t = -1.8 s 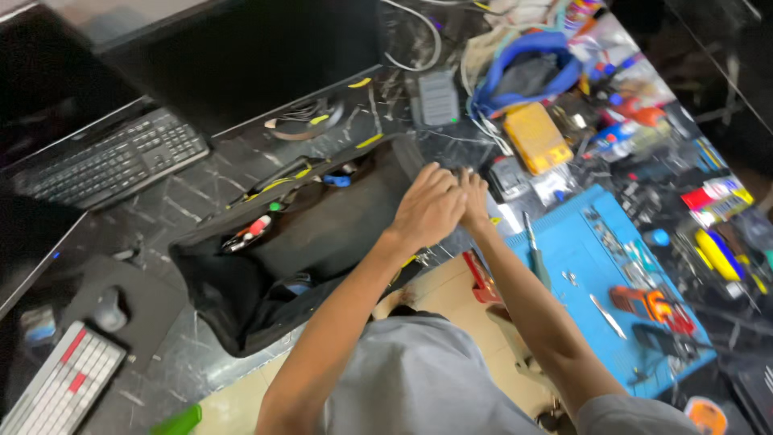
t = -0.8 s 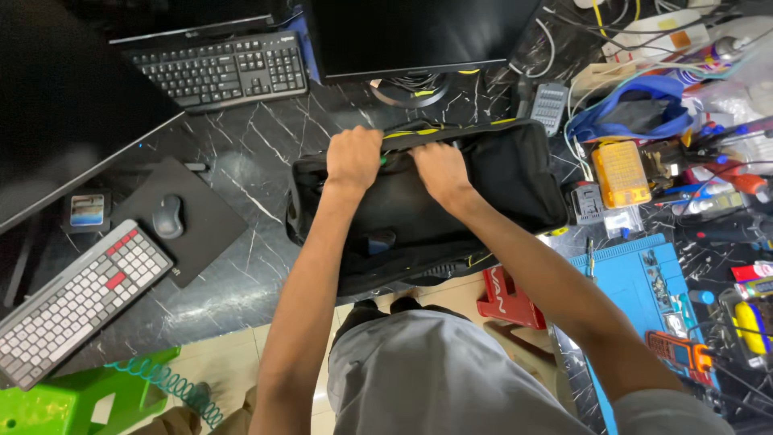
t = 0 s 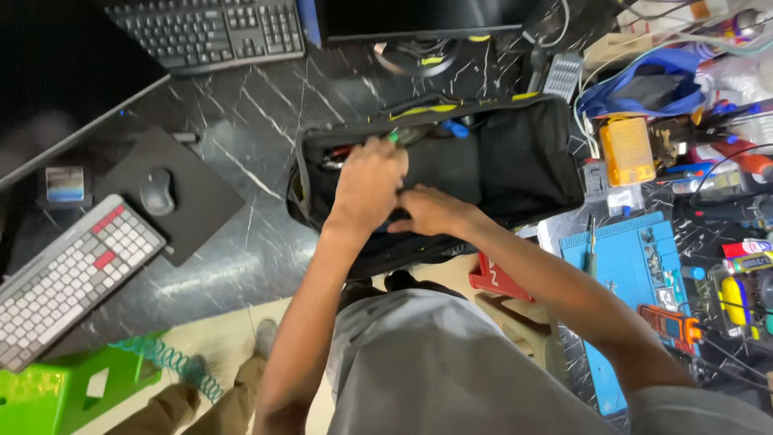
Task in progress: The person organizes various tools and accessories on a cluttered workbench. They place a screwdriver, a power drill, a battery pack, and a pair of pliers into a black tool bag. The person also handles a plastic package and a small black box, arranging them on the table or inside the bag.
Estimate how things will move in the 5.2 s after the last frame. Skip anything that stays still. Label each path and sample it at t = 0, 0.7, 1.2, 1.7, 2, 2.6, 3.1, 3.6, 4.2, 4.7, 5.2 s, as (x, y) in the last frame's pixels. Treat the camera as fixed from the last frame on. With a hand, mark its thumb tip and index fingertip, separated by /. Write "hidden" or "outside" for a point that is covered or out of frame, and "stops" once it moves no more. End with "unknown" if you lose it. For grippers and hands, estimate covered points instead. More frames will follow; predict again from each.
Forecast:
black and yellow tool bag: (437, 181) (435, 184) (434, 184) (435, 185) (439, 188) (446, 183) (447, 172) (449, 178) (448, 181) (409, 169) (409, 169)
left hand: (400, 190)/(396, 175) (338, 231)/(308, 191) (333, 225)/(316, 171) (331, 219)/(308, 171) (339, 230)/(315, 184) (336, 228)/(314, 180) (344, 222)/(320, 175) (338, 229)/(316, 182) (331, 223)/(305, 180) (499, 311)/(495, 266) outside
right hand: (386, 237)/(395, 221) (373, 258)/(377, 249) (368, 263)/(360, 267) (365, 275)/(377, 271) (344, 260)/(344, 256) (345, 236)/(342, 243) (367, 254)/(371, 244) (393, 269)/(388, 266) (369, 270)/(366, 262) (534, 347)/(543, 308) outside

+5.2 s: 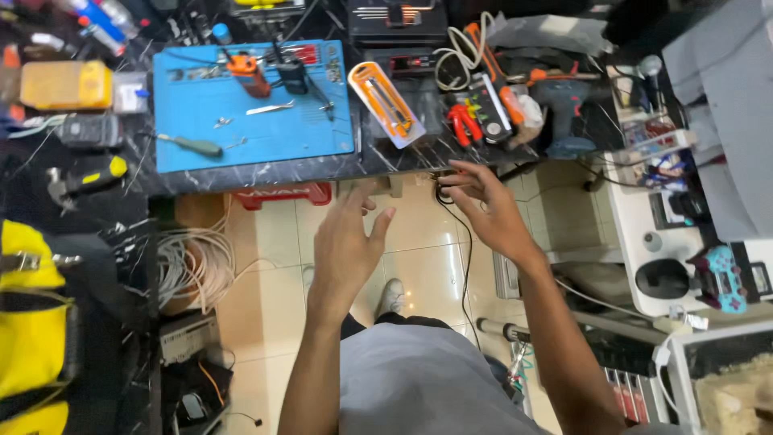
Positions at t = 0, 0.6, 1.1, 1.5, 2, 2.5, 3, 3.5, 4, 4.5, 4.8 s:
small clear plastic packet of parts: (522, 109) (522, 109) (528, 112) (512, 105) (511, 120) (531, 92) (538, 86) (587, 88) (612, 121) (612, 111) (608, 116)
black work gloves with red cuff: hidden (535, 73) (535, 73) (535, 73) (535, 73) (535, 73) (535, 73) (535, 73) (535, 73) (552, 68) (540, 53)
left hand: (395, 217)/(376, 193) (486, 164)/(469, 145) (513, 125)/(492, 106) (542, 116)/(510, 98) (531, 116)/(511, 105) (562, 102)/(521, 72) (547, 88)/(532, 81) (592, 106)/(596, 84) (564, 70)/(558, 51) (554, 70)/(539, 66) (540, 53)/(538, 41)
right hand: (454, 197)/(451, 167) (548, 145)/(554, 126) (547, 111)/(547, 103) (563, 122)/(559, 113) (561, 114)/(553, 104) (550, 86)/(543, 91) (550, 76)/(542, 72) (591, 77)/(582, 77) (612, 116)/(601, 112) (613, 109)/(604, 98) (610, 109)/(597, 105)

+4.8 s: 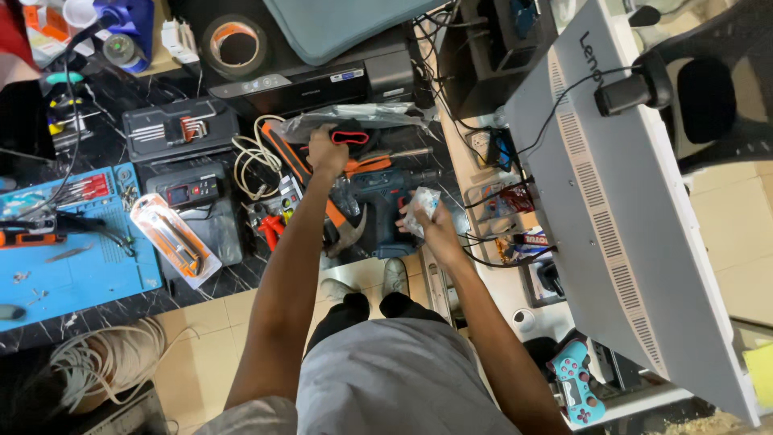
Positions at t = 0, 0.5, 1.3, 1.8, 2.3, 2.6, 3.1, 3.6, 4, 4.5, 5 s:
small clear plastic packet of parts: (422, 209) (352, 208) (336, 208) (339, 207) hidden hidden hidden (338, 206) (338, 206) (338, 206) hidden
long packaged screwdriver with green-yellow handle: (408, 153) (408, 153) (393, 156) (384, 158) (365, 159) (389, 158) (427, 141) (357, 148) (271, 227) (81, 424) outside
black work gloves with red cuff: (347, 138) (355, 152) (354, 151) (354, 149) (354, 149) (354, 149) (354, 149) (354, 149) (354, 149) (354, 149) hidden
left hand: (344, 140)/(344, 122) (314, 183)/(309, 164) (340, 229)/(330, 209) (347, 233)/(334, 212) (360, 198)/(342, 174) (377, 176)/(368, 157) (380, 175)/(365, 158) (299, 165)/(307, 153) (210, 246)/(205, 226) outside outside
right hand: (416, 206)/(410, 196) (342, 218)/(355, 201) (382, 164)/(384, 144) (400, 161)/(399, 155) (392, 162)/(402, 168) (409, 161)/(417, 159) (470, 160)/(470, 151) (413, 159)/(418, 183) (324, 221)/(351, 237) (143, 415)/(180, 408) outside

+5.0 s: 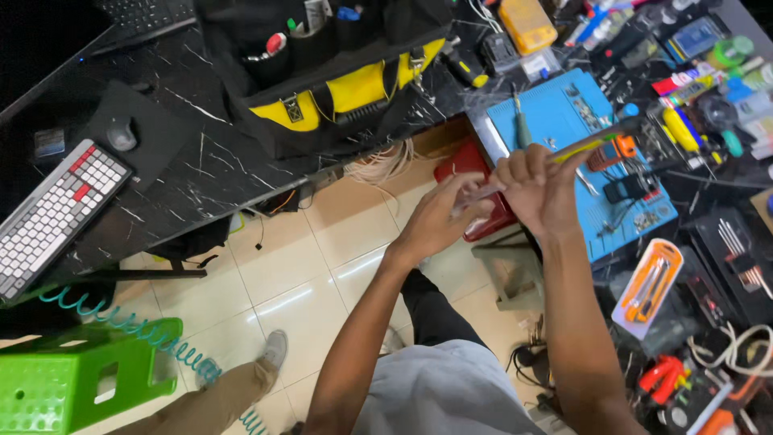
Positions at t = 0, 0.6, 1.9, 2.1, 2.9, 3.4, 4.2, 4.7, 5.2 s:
black and yellow tool bag: (332, 66) (332, 66) (348, 68) (349, 89) (345, 78) (339, 84) (316, 68) (317, 80) (317, 80)
long packaged screwdriver with green-yellow handle: (543, 164) outside (339, 73) (351, 108) hidden hidden (356, 17) stops
left hand: (489, 210)/(485, 182) (348, 23)/(349, 21) (373, 112)/(350, 124) (347, 139)/(351, 151) (334, 128)/(335, 140) (333, 121)/(335, 136) (310, 105)/(303, 117) (391, 40)/(393, 37) (422, 26)/(430, 22)
right hand: (594, 158)/(540, 188) outside (370, 96)/(362, 99) (369, 124)/(361, 127) (313, 121)/(307, 110) (346, 103)/(361, 111) (395, 86)/(390, 75) (428, 52)/(428, 49) (456, 40)/(453, 29)

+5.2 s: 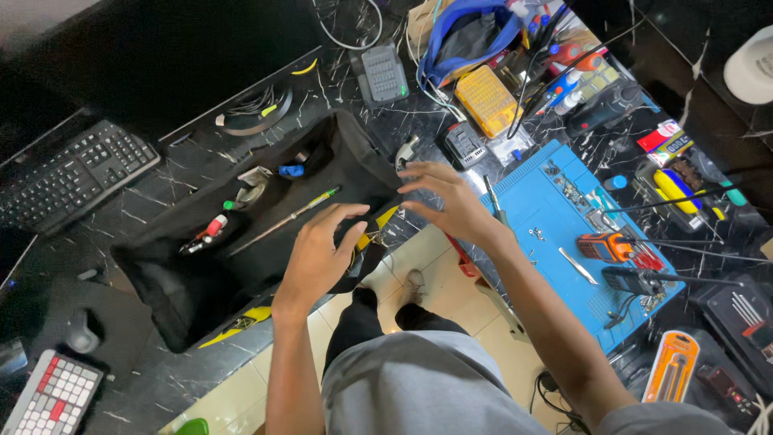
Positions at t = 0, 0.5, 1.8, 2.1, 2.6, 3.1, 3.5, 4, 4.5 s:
left hand: (362, 230)/(370, 216) (406, 228)/(409, 209) outside/(654, 419) (696, 426)/(680, 361) outside outside outside outside outside
right hand: (406, 212)/(399, 200) (436, 207)/(432, 188) outside outside outside outside outside outside outside

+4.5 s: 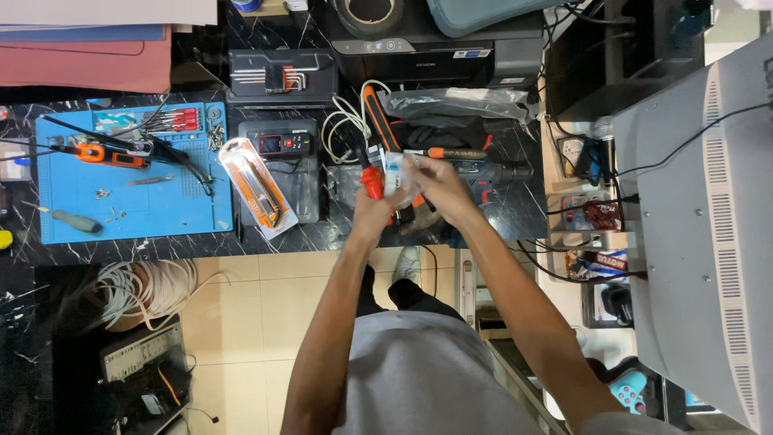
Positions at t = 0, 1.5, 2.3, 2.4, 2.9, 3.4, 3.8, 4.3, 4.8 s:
small clear plastic packet of parts: (399, 175) (368, 184) stops
dark blue cordless drill: (478, 181) (538, 198) (398, 210) (383, 219) (335, 260) (312, 269) (325, 257) (322, 258) (314, 256)
red-handled pliers: (372, 180) (346, 179) (346, 189) stops
long clear plastic package with black contents: (459, 103) (459, 103) (459, 103) (459, 103) (459, 103) (459, 102) (482, 100) (463, 100) (443, 114)
left hand: (413, 187)/(399, 184) (364, 191)/(342, 186) (385, 166)/(418, 175) (383, 176)/(402, 176) (296, 277)/(303, 240) (275, 293)/(278, 259) (286, 270)/(292, 242) (283, 272)/(288, 248) (279, 273)/(281, 240)
right hand: (404, 171)/(401, 168) (524, 225)/(529, 244) (389, 250)/(400, 207) (399, 245)/(403, 199) (440, 130)/(441, 93) (446, 103)/(450, 99) (462, 104)/(477, 93) (440, 103)/(453, 93) (451, 136)/(462, 111)

